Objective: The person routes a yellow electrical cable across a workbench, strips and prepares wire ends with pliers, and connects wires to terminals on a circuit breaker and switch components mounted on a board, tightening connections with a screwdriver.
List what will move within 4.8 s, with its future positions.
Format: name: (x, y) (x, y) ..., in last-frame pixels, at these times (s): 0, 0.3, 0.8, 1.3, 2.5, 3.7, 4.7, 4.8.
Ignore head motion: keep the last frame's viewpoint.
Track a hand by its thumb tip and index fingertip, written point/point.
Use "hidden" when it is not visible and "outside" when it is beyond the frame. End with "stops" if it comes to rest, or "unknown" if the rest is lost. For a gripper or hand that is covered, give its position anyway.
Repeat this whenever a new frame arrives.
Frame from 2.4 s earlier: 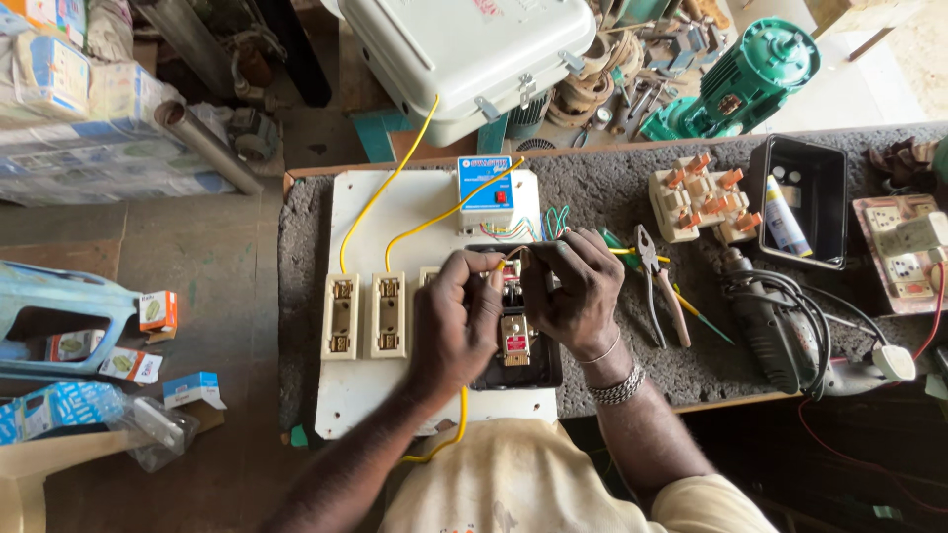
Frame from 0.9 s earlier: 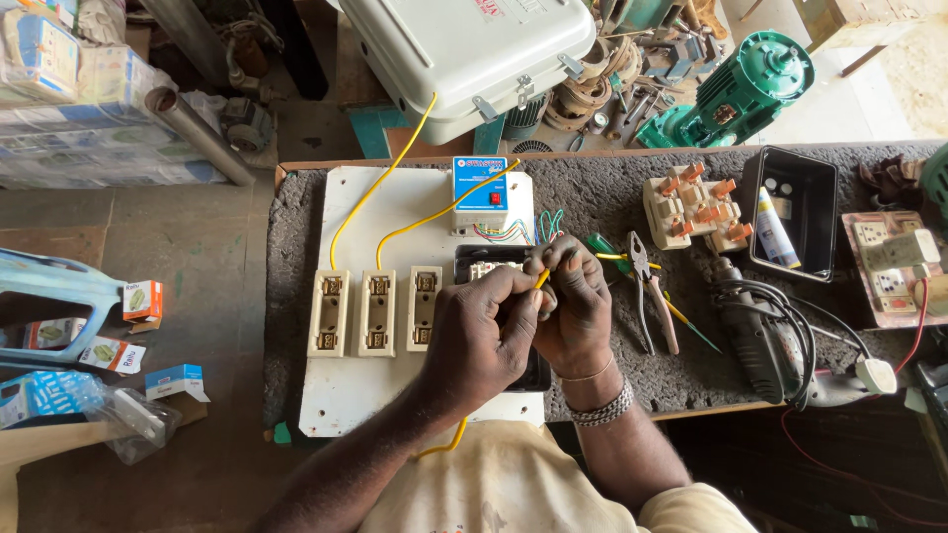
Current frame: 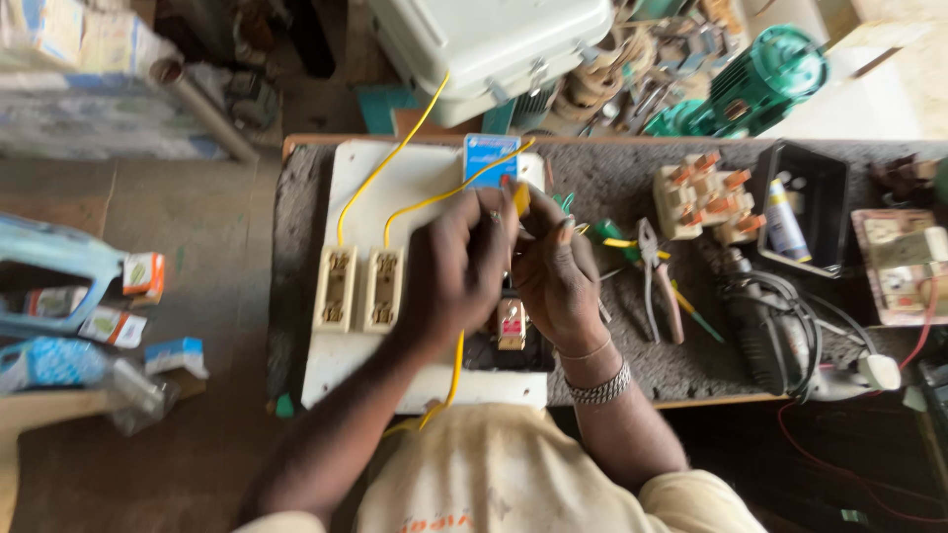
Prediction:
long yellow wire: (458, 363) (518, 229) (611, 163) (549, 150) (550, 134) (521, 142) (513, 174) (514, 173)
green-handled screwdriver: (652, 272) (652, 272) (652, 272) (652, 272) (652, 272) (652, 272) (651, 245) (652, 226)
left hand: (509, 207)/(514, 222) (413, 126)/(406, 114) (469, 251)/(468, 247) (450, 229)/(448, 223) (442, 238)/(434, 227) (446, 246)/(437, 242) (459, 255)/(454, 249) (459, 256)/(455, 249)
right hand: (559, 233)/(516, 207) (578, 259)/(560, 243) (585, 175)/(594, 169) (518, 156)/(534, 155) (490, 156)/(494, 162) (629, 273)/(646, 243) (634, 250)/(646, 243) (643, 226)/(654, 225)

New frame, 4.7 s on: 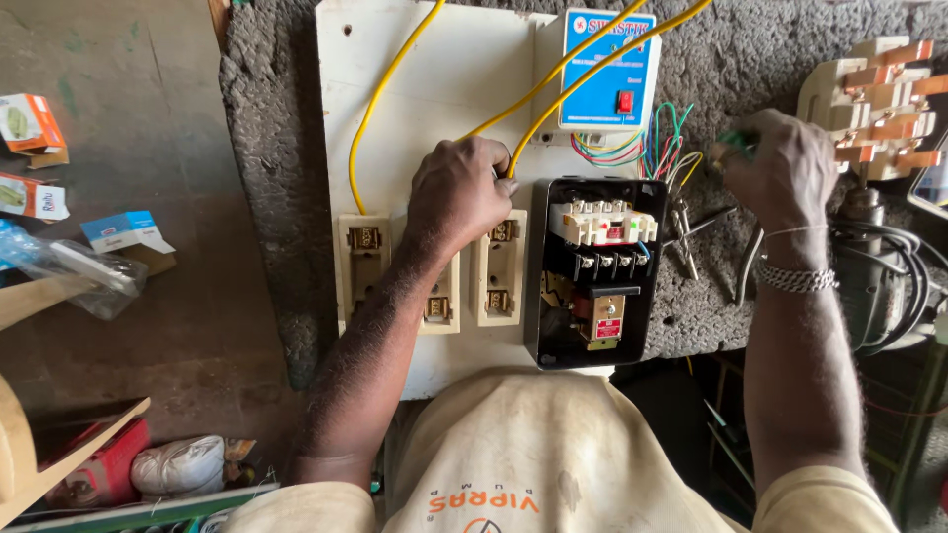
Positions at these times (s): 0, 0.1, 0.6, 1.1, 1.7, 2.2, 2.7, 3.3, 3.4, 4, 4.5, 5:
long yellow wire: (607, 59) (609, 59) (594, 43) outside outside outside outside outside outside outside outside outside
green-handled screwdriver: (741, 145) (757, 124) (871, 85) (859, 92) (655, 214) (661, 211) (660, 205) (618, 250) (621, 252) (621, 244) (623, 246) (606, 216)
left hand: (513, 185)/(505, 175) (513, 186)/(507, 175) (511, 162)/(499, 143) (500, 151)/(485, 139) (506, 152)/(496, 140) (506, 153)/(495, 142) (504, 155)/(496, 144) (499, 149)/(498, 136) (496, 148)/(495, 135) (488, 135)/(487, 130) (491, 135)/(492, 125) (490, 135)/(495, 116)
right hand: (718, 150)/(737, 143) (748, 126)/(763, 126) (909, 41)/outside (869, 101)/outside (660, 235)/(802, 214) (670, 226)/(811, 207) (667, 217)/(821, 195) (639, 283)/(757, 238) (621, 260)/(759, 253) (615, 245)/(748, 266) (615, 250)/(746, 247) (617, 223)/(663, 218)

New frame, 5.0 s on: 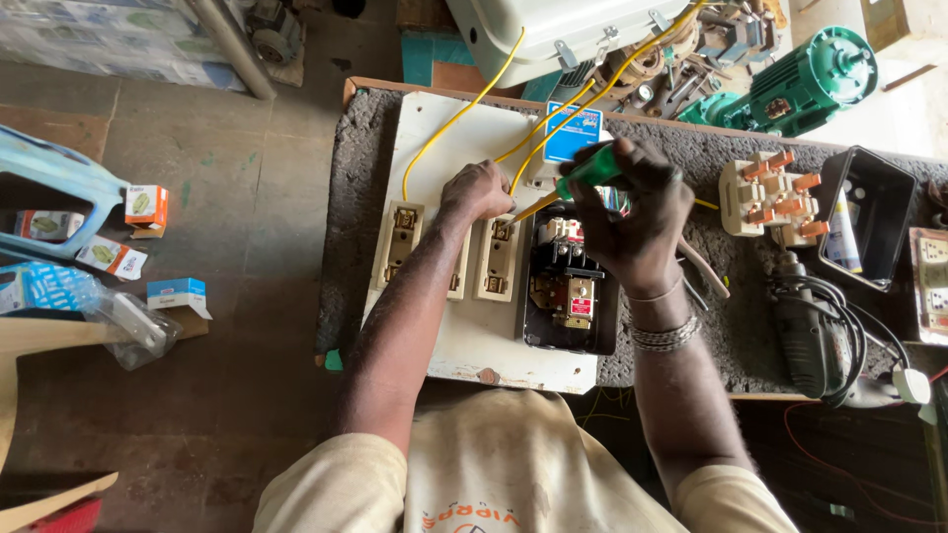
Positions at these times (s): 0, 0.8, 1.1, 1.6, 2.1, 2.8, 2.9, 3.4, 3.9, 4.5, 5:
long yellow wire: (603, 90) (587, 80) (586, 95) (580, 98) (581, 97) stops
green-handled screwdriver: (569, 187) (553, 173) (552, 184) (560, 181) (577, 193) (576, 194) (575, 194) (574, 200) (557, 187) (558, 182) (576, 183)
right hand: (573, 178)/(594, 155) (553, 196)/(574, 142) (554, 197)/(566, 158) (569, 174)/(616, 137) (586, 198)/(635, 153) (580, 200)/(633, 155) (580, 202)/(628, 157) (552, 207)/(632, 158) (562, 199)/(612, 158) (545, 206)/(611, 133) (561, 178)/(632, 135)

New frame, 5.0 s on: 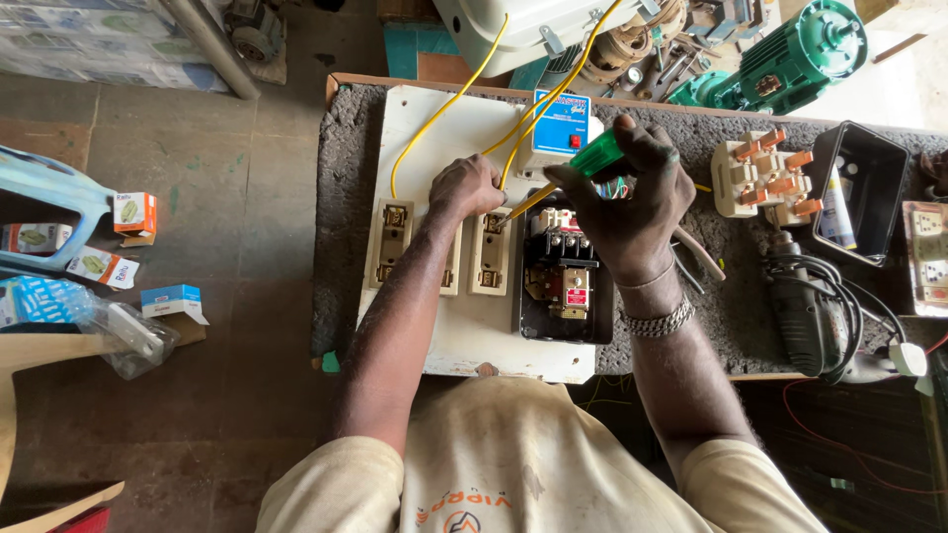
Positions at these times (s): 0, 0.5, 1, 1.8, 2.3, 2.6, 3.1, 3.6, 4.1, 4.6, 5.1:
long yellow wire: (570, 77) (571, 77) (572, 75) (575, 74) (576, 74) (575, 74) (578, 73) (581, 71) (581, 82) (585, 81) (593, 75)
green-handled screwdriver: (566, 173) (550, 181) (551, 163) (553, 172) (553, 174) (534, 177) (539, 182) (530, 202) (529, 190) (548, 198) (528, 199)
right hand: (551, 169)/(620, 122) (534, 192)/(593, 137) (558, 175)/(607, 127) (550, 174)/(598, 123) (551, 172)/(602, 118) (543, 178)/(580, 118) (545, 188)/(583, 130) (549, 174)/(553, 170) (617, 151)/(587, 194) (616, 175)/(599, 207) (580, 204)/(578, 205)

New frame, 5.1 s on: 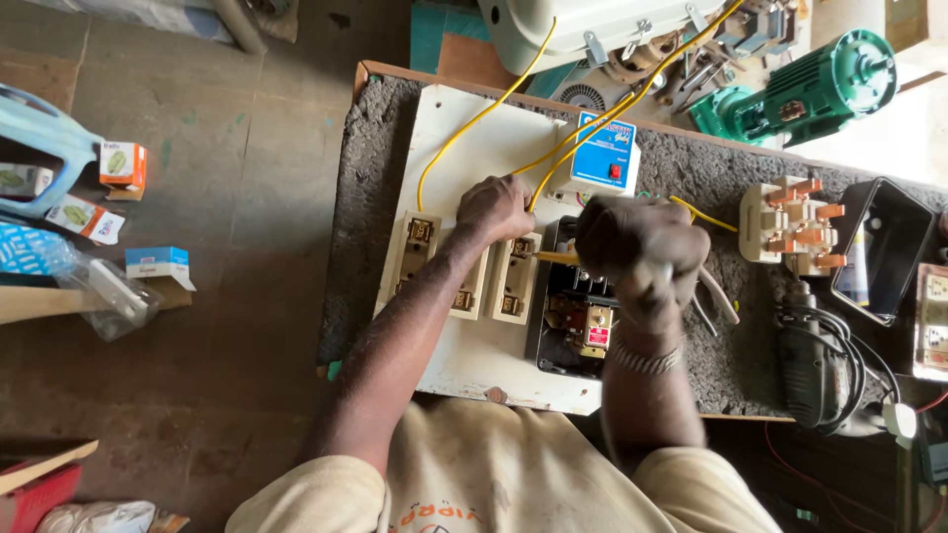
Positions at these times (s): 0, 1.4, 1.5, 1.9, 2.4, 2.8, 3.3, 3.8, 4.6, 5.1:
green-handled screwdriver: (585, 261) (632, 249) (630, 251) (618, 264) (614, 233) (581, 233) (621, 246) (601, 238) (599, 235) (588, 230)
left hand: (519, 217)/(521, 215) (549, 224)/(525, 191) (548, 225)/(527, 192) (540, 224)/(527, 194) (542, 222)/(526, 202) (536, 212)/(525, 194) (538, 209)/(527, 198) (536, 215)/(531, 214) stops
right hand: (649, 286)/(634, 269) (732, 209)/(680, 216) (731, 207)/(680, 215) (700, 231)/(647, 234) (744, 201)/(675, 211) (682, 227)/(656, 241) (763, 249)/(688, 246) (727, 244)/(689, 262) (720, 235)/(677, 267) (682, 237)/(642, 250)

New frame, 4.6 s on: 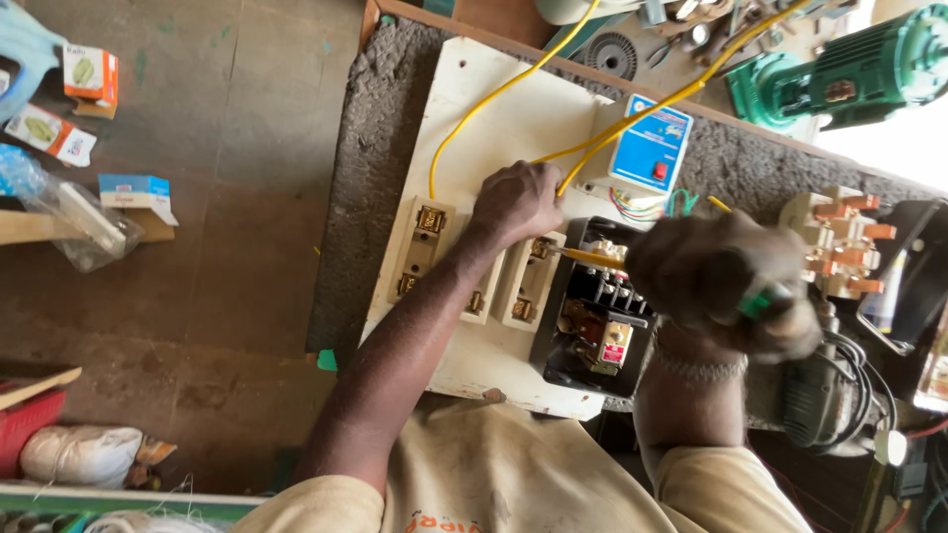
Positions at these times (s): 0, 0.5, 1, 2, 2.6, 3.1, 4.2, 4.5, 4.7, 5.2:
long yellow wire: (681, 93) (688, 86) (696, 86) (754, 120) (718, 131) (715, 198) (667, 266) (663, 260) (672, 251) (681, 253)
green-handled screwdriver: (644, 268) (643, 278) (627, 263) (728, 302) (737, 304) (744, 306) stops
left hand: (557, 200)/(549, 197) (557, 193)/(547, 190) (559, 197)/(548, 190) (550, 190)/(568, 152) (551, 191)/(555, 156) (519, 202)/(507, 87) (509, 217)/(502, 91) (513, 213)/(510, 90) (520, 213)/(548, 103) (642, 242)/(647, 232)
right hand: (804, 310)/(732, 322) (771, 325)/(702, 309) (800, 285)/(719, 297) (679, 217)/(702, 220) (584, 165)/(612, 157) (582, 204)/(605, 206) (643, 259)/(655, 264) (642, 255)/(656, 264) (650, 245)/(664, 252) (649, 247)/(667, 250)

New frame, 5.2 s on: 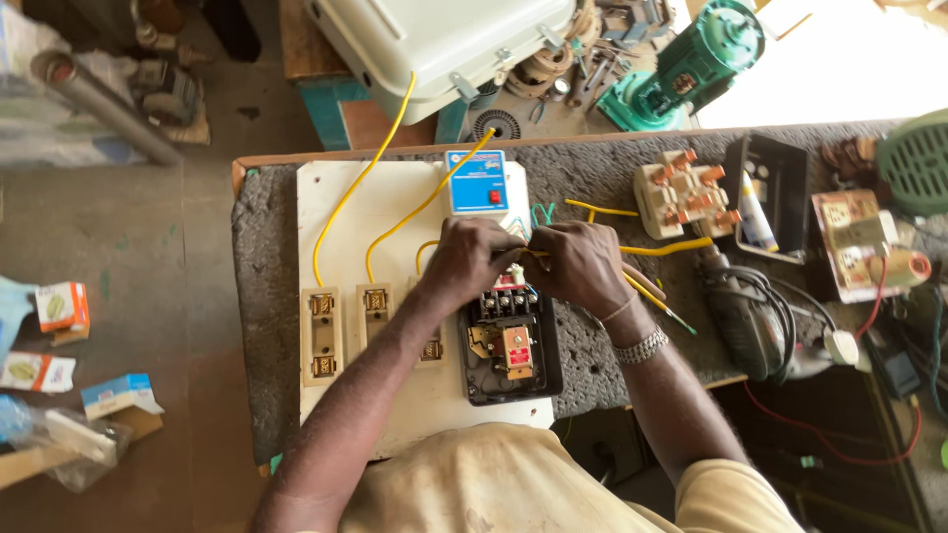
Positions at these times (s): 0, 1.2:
long yellow wire: (555, 253) (552, 211)
left hand: (522, 258)/(523, 248) (501, 230)/(495, 227)
right hand: (525, 258)/(542, 255) (591, 293)/(616, 256)

